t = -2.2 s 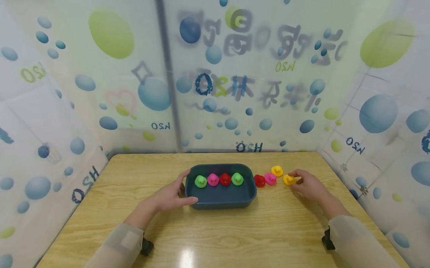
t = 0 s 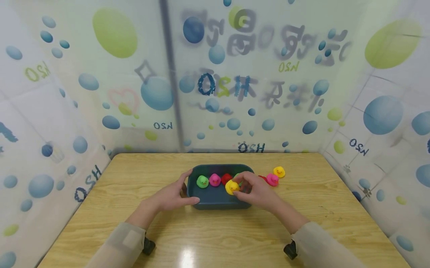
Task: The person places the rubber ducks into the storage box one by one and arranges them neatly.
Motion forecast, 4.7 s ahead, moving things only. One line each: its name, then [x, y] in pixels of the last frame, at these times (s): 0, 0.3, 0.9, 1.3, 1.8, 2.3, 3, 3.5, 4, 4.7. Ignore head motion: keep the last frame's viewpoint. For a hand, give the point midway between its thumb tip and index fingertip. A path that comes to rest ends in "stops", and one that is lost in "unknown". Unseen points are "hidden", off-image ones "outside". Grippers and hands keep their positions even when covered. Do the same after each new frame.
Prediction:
yellow rubber duck: [232, 188] [222, 188] [207, 193] [203, 194] stops
right hand: [230, 189] [218, 189] [203, 193] [200, 194] [198, 193] [203, 191] [228, 187] [249, 184] [268, 182] [272, 185]

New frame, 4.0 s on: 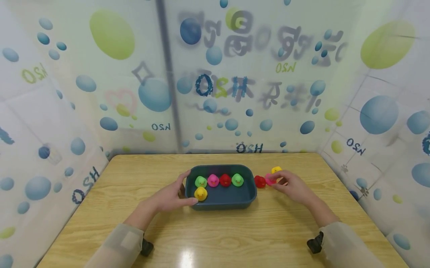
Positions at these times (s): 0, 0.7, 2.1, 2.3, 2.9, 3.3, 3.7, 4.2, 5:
pink rubber duck: [270, 179] [272, 182] [275, 189] [275, 188] [263, 178] [253, 178] [241, 182] [225, 188] [216, 193]
right hand: [266, 183] [270, 185] [272, 191] [273, 188] [263, 180] [252, 180] [239, 184] [223, 189] [213, 193]

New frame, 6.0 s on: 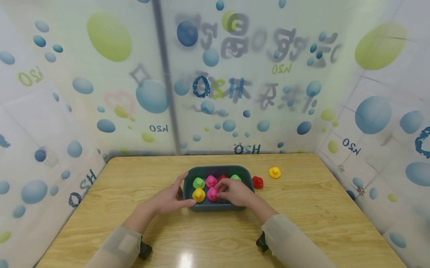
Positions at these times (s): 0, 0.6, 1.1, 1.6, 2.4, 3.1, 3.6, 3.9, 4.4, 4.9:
yellow rubber duck: [274, 172] [274, 172] [274, 172] [274, 172] [274, 172] [274, 173] [272, 178] [271, 180] [272, 183] [273, 184]
right hand: [213, 193] [212, 194] [213, 188] [232, 178] [273, 173] [271, 174] [270, 179] [269, 180] [270, 184] [271, 183]

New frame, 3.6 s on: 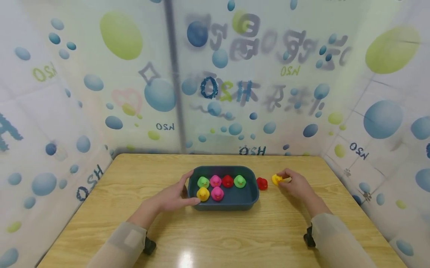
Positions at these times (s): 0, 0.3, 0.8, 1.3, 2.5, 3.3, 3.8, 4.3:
yellow rubber duck: [277, 179] [277, 182] [277, 185] [279, 186] [252, 184] [232, 187] [231, 191] [230, 193]
right hand: [275, 180] [274, 182] [274, 186] [276, 185] [249, 185] [229, 188] [227, 191] [226, 193]

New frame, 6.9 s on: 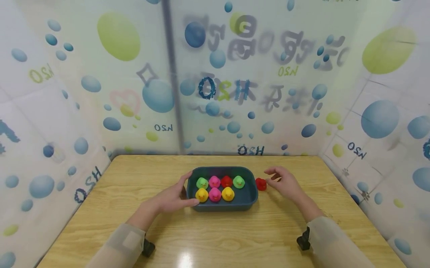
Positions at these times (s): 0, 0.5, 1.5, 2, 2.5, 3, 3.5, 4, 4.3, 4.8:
red rubber duck: [261, 184] [262, 184] [263, 186] [265, 180] [255, 177] [244, 184] [242, 191] [241, 194] stops
right hand: [262, 176] [259, 185] [261, 187] [262, 181] [252, 178] [242, 185] [240, 191] stops

